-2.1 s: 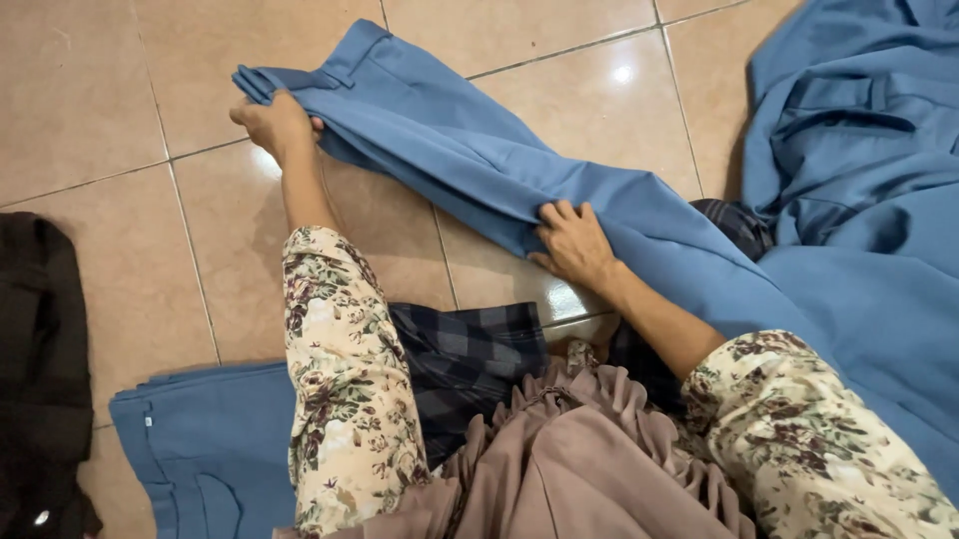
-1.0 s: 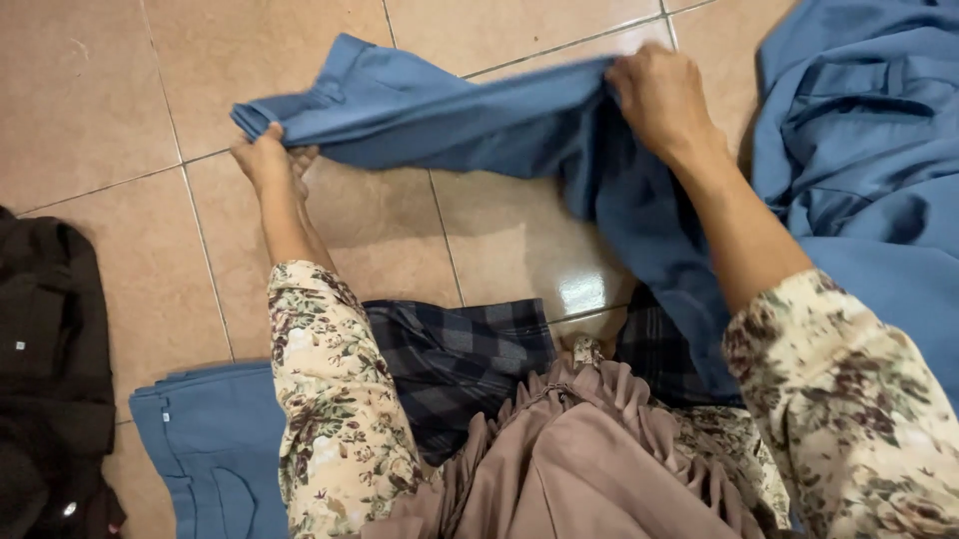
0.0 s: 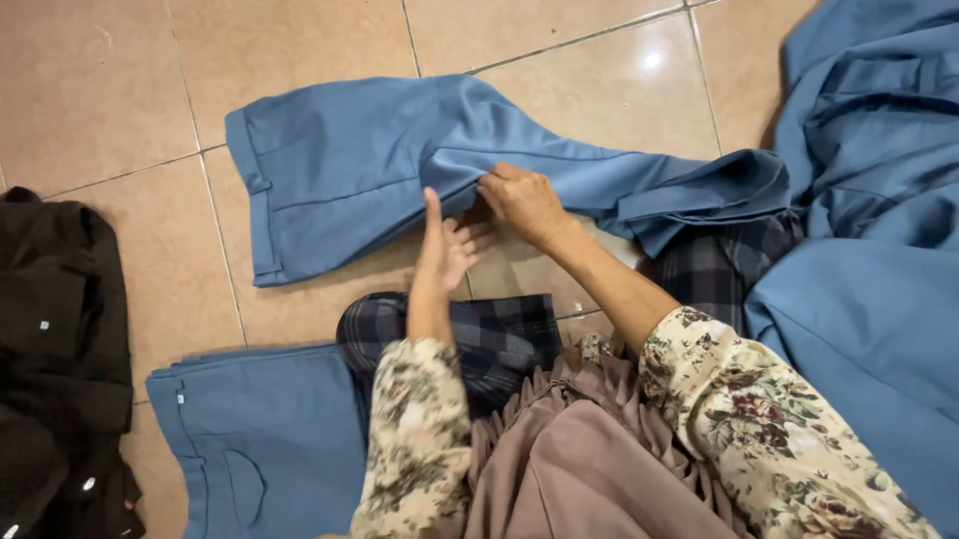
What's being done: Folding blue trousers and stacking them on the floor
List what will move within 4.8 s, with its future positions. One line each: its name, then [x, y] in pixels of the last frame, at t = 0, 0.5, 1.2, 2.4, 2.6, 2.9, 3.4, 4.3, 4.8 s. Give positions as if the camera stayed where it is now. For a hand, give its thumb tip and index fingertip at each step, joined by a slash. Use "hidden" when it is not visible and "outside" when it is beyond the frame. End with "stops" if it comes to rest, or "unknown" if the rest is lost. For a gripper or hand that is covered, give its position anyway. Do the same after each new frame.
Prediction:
blue trousers: [479, 150] [470, 171] [426, 203] [450, 188] [444, 183] [448, 183] [453, 170] [440, 180] [438, 181]
left hand: [418, 186]/[459, 211] [367, 176]/[382, 173] [248, 189]/[270, 178] [302, 268]/[268, 284] [371, 238]/[364, 227] [440, 258]/[435, 236] [395, 220]/[397, 199] [385, 253]/[386, 263] [397, 258]/[397, 272]
right hand: [482, 185]/[488, 190] [543, 207]/[514, 196] [568, 226]/[570, 184] [628, 212]/[630, 189] [640, 174]/[676, 149] [630, 181]/[670, 160] [624, 119]/[639, 72] [623, 176]/[615, 156] [632, 184]/[632, 163]

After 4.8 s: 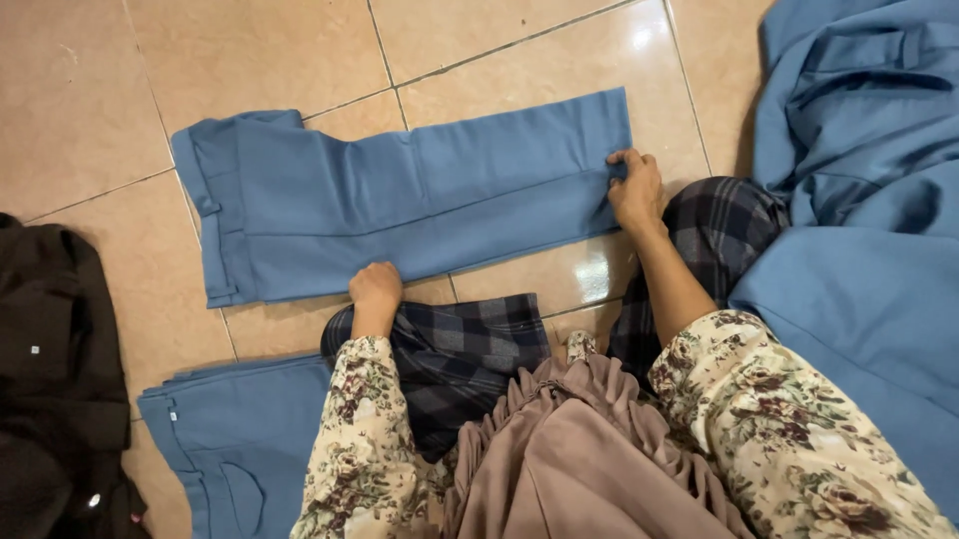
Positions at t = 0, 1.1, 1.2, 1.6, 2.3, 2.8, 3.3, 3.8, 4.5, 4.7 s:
blue trousers: [412, 198] [413, 248] [413, 248] [413, 248] [413, 248] [416, 220] [412, 237] [556, 205] [424, 205] [436, 199]
left hand: [384, 270]/[385, 284] [510, 204]/[505, 170] [478, 201]/[473, 169] [471, 194]/[445, 164] [530, 246]/[517, 214] [458, 238]/[430, 221] [466, 233]/[446, 222] [616, 208]/[593, 178] [422, 221]/[446, 221] [459, 223]/[454, 225]
right hand: [615, 183]/[613, 163] [523, 191]/[524, 158] [560, 178]/[564, 143] [528, 192]/[537, 153] [529, 240]/[524, 208] [618, 198]/[658, 175] [625, 169]/[637, 147] [761, 137]/[735, 107] [503, 223]/[501, 169] [541, 195]/[538, 163]

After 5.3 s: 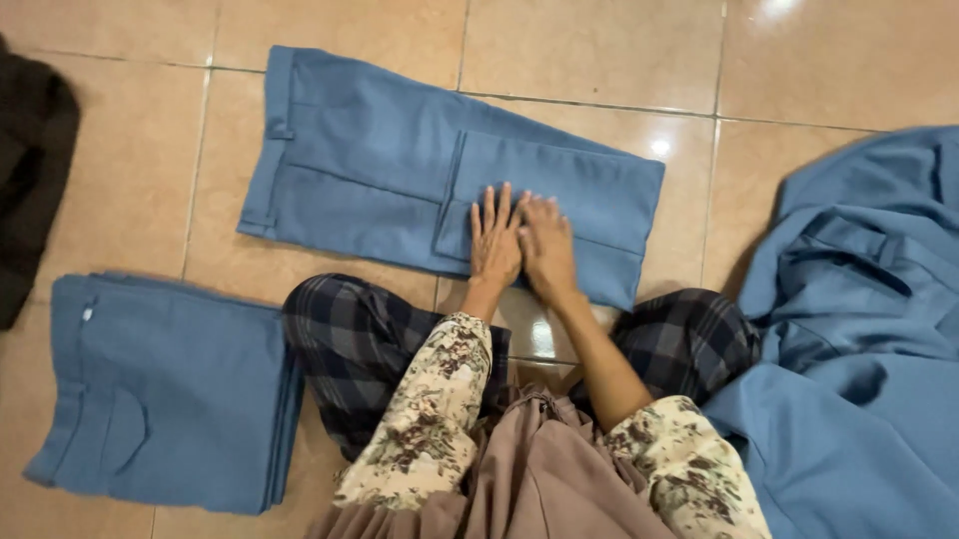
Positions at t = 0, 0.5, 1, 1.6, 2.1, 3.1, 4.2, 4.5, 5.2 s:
blue trousers: [457, 180] [457, 180] [457, 180] [457, 180] [467, 182] [559, 217] [526, 216] stops
left hand: [523, 226]/[518, 192] [511, 222]/[501, 190] [514, 223]/[503, 191] [518, 224]/[507, 193] [511, 219]/[499, 192] [535, 217]/[540, 221] [469, 241]/[449, 199] [487, 227]/[472, 202] [478, 222]/[460, 194]
right hand: [530, 227]/[532, 199] [580, 213]/[604, 182] [647, 182]/[678, 159] [668, 213]/[700, 205] [666, 242]/[667, 237] [582, 228]/[587, 214] [570, 236]/[574, 221] [537, 233]/[546, 207] [586, 172]/[606, 148]

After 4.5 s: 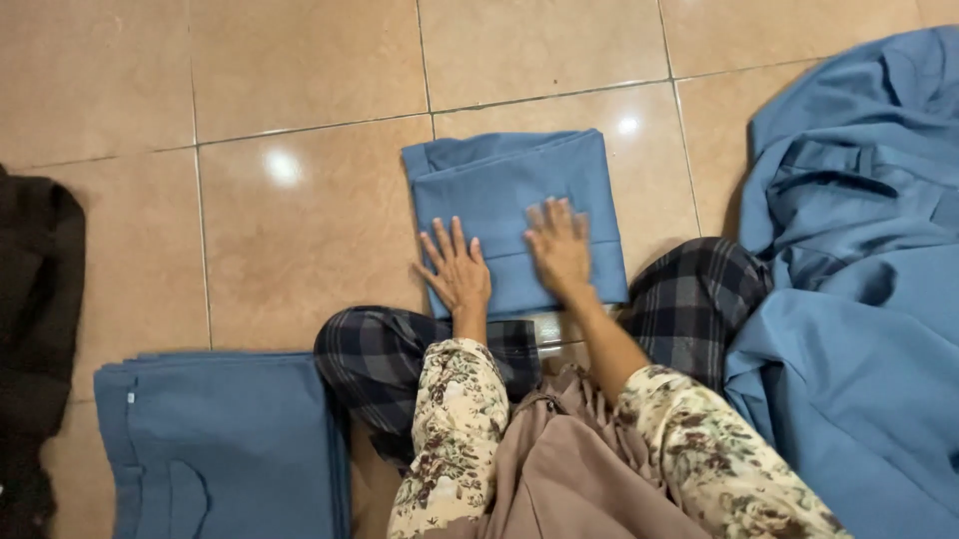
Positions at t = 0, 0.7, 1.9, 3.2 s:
blue trousers: [514, 222] [514, 222] [511, 230] [491, 219]
left hand: [477, 244]/[457, 223] [467, 242]/[442, 219] [456, 266]/[410, 261] [527, 224]/[498, 195]
right hand: [528, 237]/[529, 210] [560, 164]/[575, 135] [554, 232]/[556, 206] [558, 263]/[565, 254]

